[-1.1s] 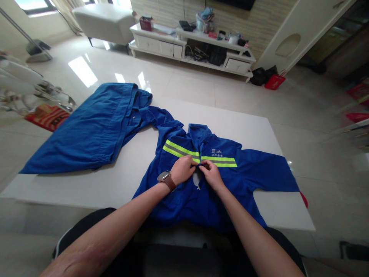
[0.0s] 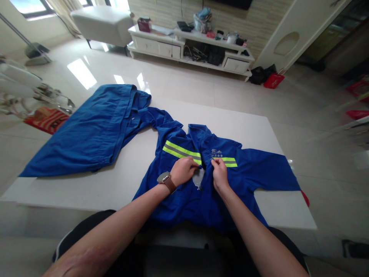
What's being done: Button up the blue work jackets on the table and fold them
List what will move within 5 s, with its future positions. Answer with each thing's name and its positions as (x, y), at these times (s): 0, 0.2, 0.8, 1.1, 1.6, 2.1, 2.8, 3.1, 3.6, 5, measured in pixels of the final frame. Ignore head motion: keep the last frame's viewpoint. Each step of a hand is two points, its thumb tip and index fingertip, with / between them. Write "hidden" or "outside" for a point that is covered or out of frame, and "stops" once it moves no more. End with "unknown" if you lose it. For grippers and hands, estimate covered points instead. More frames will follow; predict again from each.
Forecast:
blue work jacket with reflective stripes: (198, 185) (199, 184) (197, 161) (199, 159) (202, 169) (208, 174) (208, 171) (208, 172) (208, 171) (207, 183)
left hand: (195, 167)/(200, 167) (192, 163)/(192, 160) (187, 156)/(185, 138) (188, 191)/(189, 169) (173, 223)/(176, 220) (158, 229)/(173, 205) (161, 214)/(174, 203) (166, 219)/(181, 207) (169, 216)/(179, 201) (118, 268)/(114, 242)
right hand: (212, 159)/(213, 163) (219, 155)/(218, 159) (205, 154)/(208, 143) (205, 170)/(210, 161) (207, 222)/(199, 212) (311, 262)/(291, 237) outside/(266, 272) outside/(266, 273) outside/(266, 273) outside/(265, 269)

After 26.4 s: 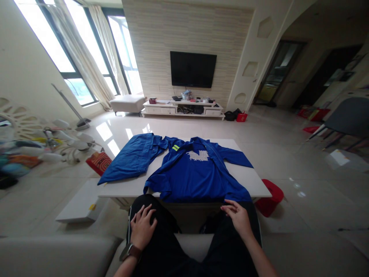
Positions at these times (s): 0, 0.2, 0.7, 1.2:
right hand: (224, 206)/(224, 201) (221, 208)/(222, 204) (215, 211)/(216, 207) (212, 208)/(210, 202)

